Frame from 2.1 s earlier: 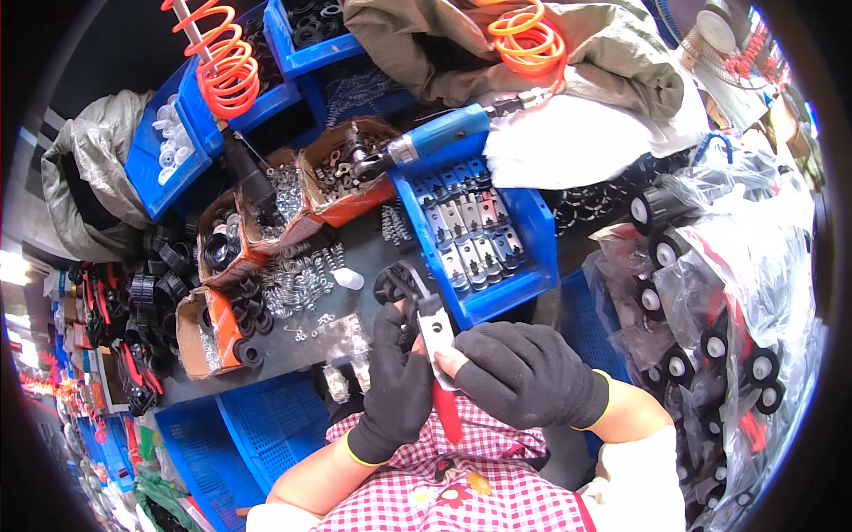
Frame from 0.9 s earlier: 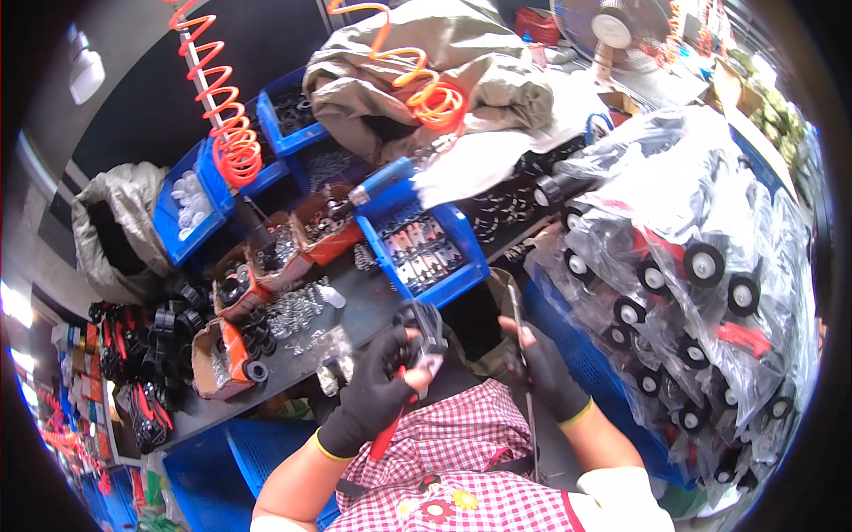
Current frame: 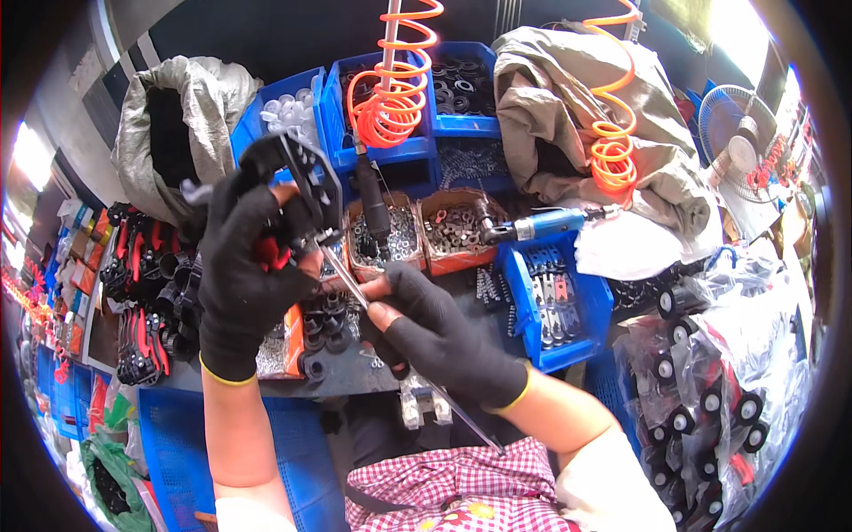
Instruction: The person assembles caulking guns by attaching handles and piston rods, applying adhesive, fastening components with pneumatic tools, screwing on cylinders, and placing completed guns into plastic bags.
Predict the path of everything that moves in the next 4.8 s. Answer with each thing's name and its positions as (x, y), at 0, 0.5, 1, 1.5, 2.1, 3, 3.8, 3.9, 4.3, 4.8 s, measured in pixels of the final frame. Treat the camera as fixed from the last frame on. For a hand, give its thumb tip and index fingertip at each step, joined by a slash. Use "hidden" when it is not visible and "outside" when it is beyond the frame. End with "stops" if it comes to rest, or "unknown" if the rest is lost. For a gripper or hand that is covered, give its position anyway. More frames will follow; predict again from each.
black and red caulking gun handle: (296, 206) (311, 208) (330, 199) (347, 233) (292, 479) (430, 426) (416, 425) stops
long steel piston rod: (410, 348) (388, 324) (398, 337) (438, 405) (392, 448) hidden hidden hidden hidden hidden
small steel coil spring: hidden hidden hidden hidden hidden (483, 280) (439, 411) (444, 412) (444, 413) hidden
black ribbed plastic ring cap: hidden hidden hidden hidden hidden hidden (210, 339) (208, 346) (199, 382) (390, 416)
left hand: (303, 250)/(278, 183) (333, 256)/(313, 198) (361, 247)/(316, 176) (372, 291)/(328, 225) (344, 469)/(291, 468) (446, 476)/(447, 467) (222, 353)/(213, 340) (219, 356)/(209, 349) (200, 382)/(193, 374) (421, 445)/(385, 401)
right hand: (377, 299)/(360, 294) (436, 228)/(439, 223) (366, 183)/(347, 164) (354, 249)/(386, 205) (404, 446)/(407, 445) (486, 280)/(487, 275) (434, 412)/(427, 399) (429, 409)/(423, 395) (351, 352)/(345, 340) (445, 399)/(442, 396)

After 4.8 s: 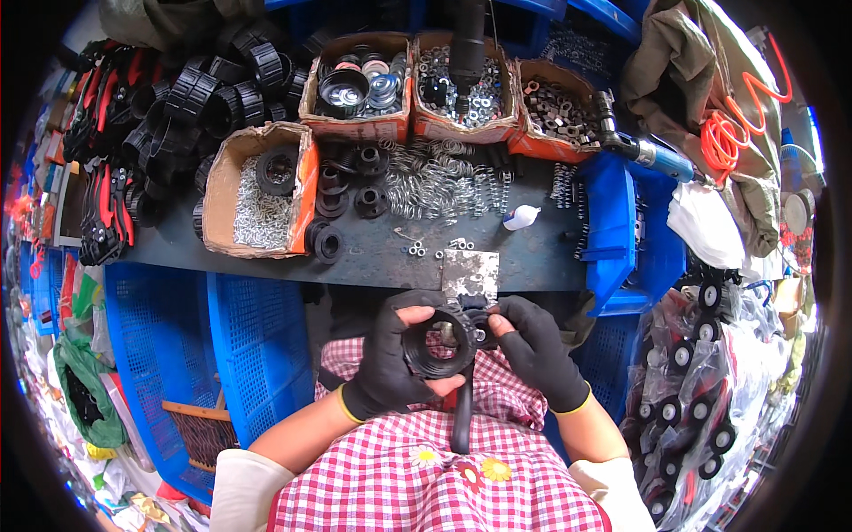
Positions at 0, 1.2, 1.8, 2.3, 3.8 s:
black ribbed plastic ring cap: (438, 342) (480, 329) stops
black threaded plastic flange: (370, 202) (376, 199) (488, 241) (488, 238) (458, 301)
small white glue bottle: (520, 218) (530, 248) (524, 231) (564, 266) (540, 226)
left hand: (459, 378)/(429, 314) (372, 217)/(366, 194) (496, 276)/(478, 213) (475, 269)/(486, 242) (450, 326)/(440, 281)
right hand: (497, 321)/(491, 315) (519, 261)/(537, 242) (535, 242)/(520, 210) (549, 275)/(570, 249) (525, 241)/(545, 213)

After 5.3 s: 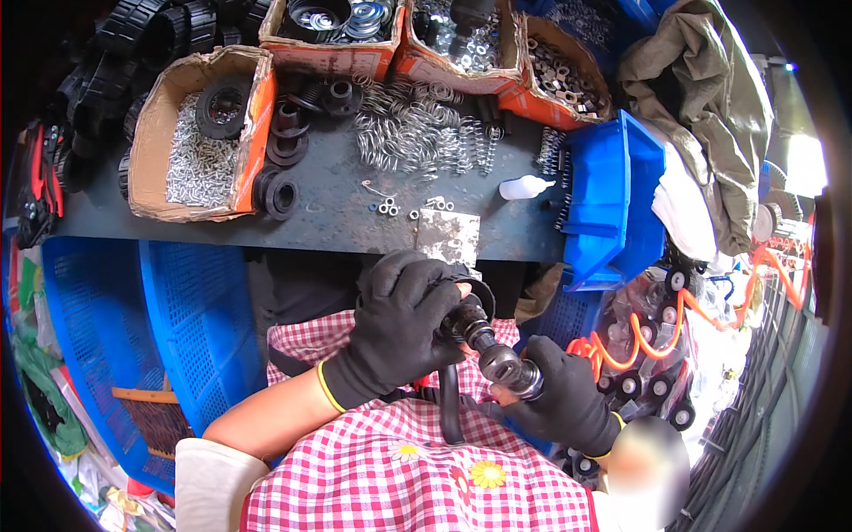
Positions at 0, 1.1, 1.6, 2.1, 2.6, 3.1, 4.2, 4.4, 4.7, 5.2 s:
black ribbed plastic ring cap: (466, 303) (464, 305) (465, 307) (470, 315) (469, 308) (481, 308) (511, 310) stops
blue pneumatic ratchet wrench: (539, 386) (555, 330) (523, 384) (663, 157) stops
left hand: (460, 341)/(462, 291) (487, 339)/(453, 262) (488, 339)/(447, 289) (454, 339)/(483, 279) (475, 319)/(443, 274) (478, 326)/(469, 277) outside outside (355, 31)/(363, 2) (338, 7)/outside
right hand: (501, 393)/(523, 362) (531, 352)/(527, 326) (488, 404)/(491, 366) (649, 157)/(658, 135) (391, 320)/(383, 308) (400, 294)/(391, 283) (503, 65)/(498, 61) (531, 136)/(527, 114) (532, 360)/(522, 341) (525, 351)/(535, 314)

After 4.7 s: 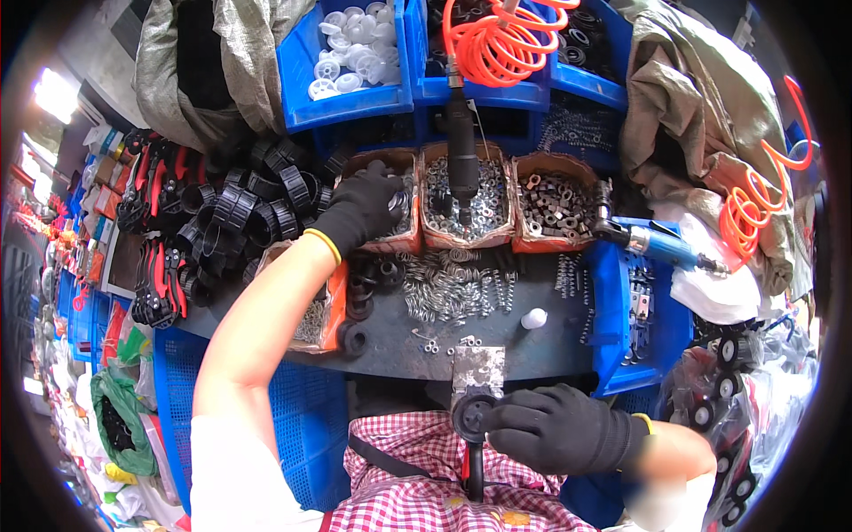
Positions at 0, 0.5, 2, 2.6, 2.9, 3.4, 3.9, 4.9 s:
round metal disc washer: hidden (393, 183) (517, 361) (513, 367) (507, 361) (507, 368) (509, 365) (507, 361)
left hand: (398, 213)/(399, 186) (383, 193)/(383, 179) (501, 373)/(503, 367) (501, 376)/(504, 369) (488, 367)/(493, 361) (488, 373)/(491, 362) (491, 372)/(496, 360) (502, 384)/(499, 367)
right hand: (509, 450)/(493, 434) (498, 441)/(504, 415) (499, 438)/(489, 427) (491, 441)/(494, 405) (516, 426)/(507, 400) (498, 210)/(498, 198) (492, 200)/(488, 181) (509, 434)/(488, 421)

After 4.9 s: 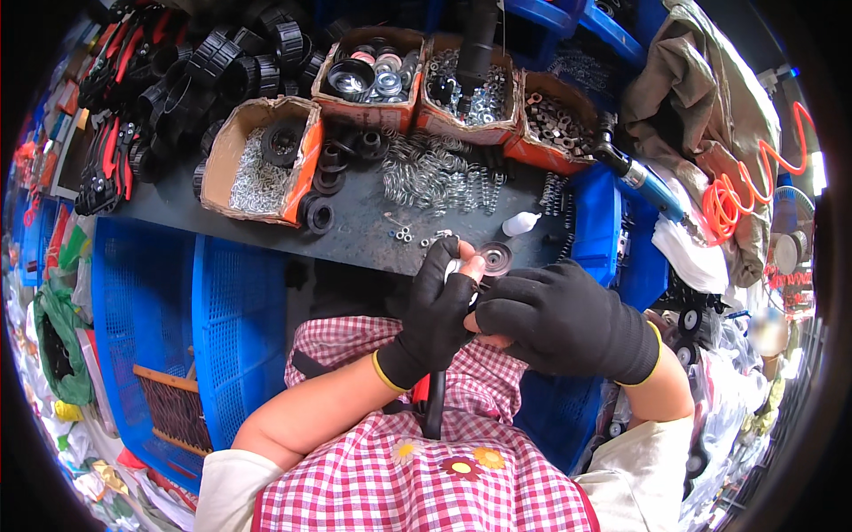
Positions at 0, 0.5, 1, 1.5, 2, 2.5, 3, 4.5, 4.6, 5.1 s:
left hand: (485, 284)/(484, 263) (473, 272)/(479, 264) (482, 277)/(485, 266) (480, 279)/(484, 264) (479, 280)/(481, 260) (485, 285)/(488, 261) (488, 288)/(486, 270) (480, 266)/(482, 264) (483, 269)/(484, 264) (477, 272)/(483, 263)
right hand: (501, 337)/(481, 317) (484, 323)/(496, 287) (495, 341)/(488, 321) (495, 334)/(483, 316) (493, 341)/(486, 314) (485, 331)/(488, 293) (491, 344)/(483, 308) (501, 333)/(491, 310) (500, 333)/(494, 308) (481, 346)/(503, 309)

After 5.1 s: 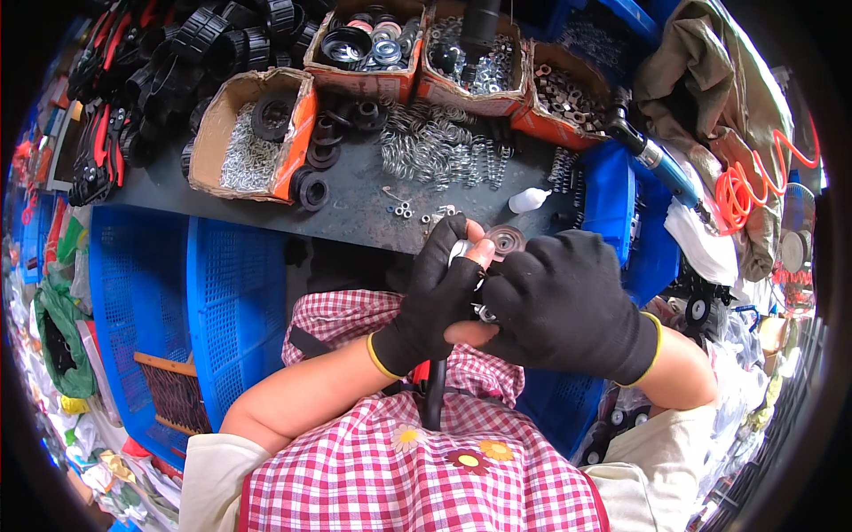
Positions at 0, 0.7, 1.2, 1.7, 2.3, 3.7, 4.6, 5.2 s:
white plastic piston disc: (459, 251) (457, 251) (450, 267) (453, 264) (457, 257) (462, 268) (458, 268) (457, 257)
round metal disc washer: (505, 243) (499, 240) (469, 233) (471, 227) (463, 212) (482, 227) (478, 233) (458, 225)
left hand: (481, 252)/(488, 242) (485, 253)/(488, 242) (450, 234)/(459, 230) (447, 226)/(465, 227) (441, 213)/(465, 221) (456, 234)/(481, 231) (463, 235)/(469, 229) (439, 228)/(461, 229)
right hand: (485, 334)/(510, 294) (484, 329)/(494, 281) (543, 161)/(543, 130) (493, 79)/(485, 63) (507, 311)/(508, 284) (502, 322)/(495, 289) (470, 340)/(495, 292) (470, 351)/(469, 297)

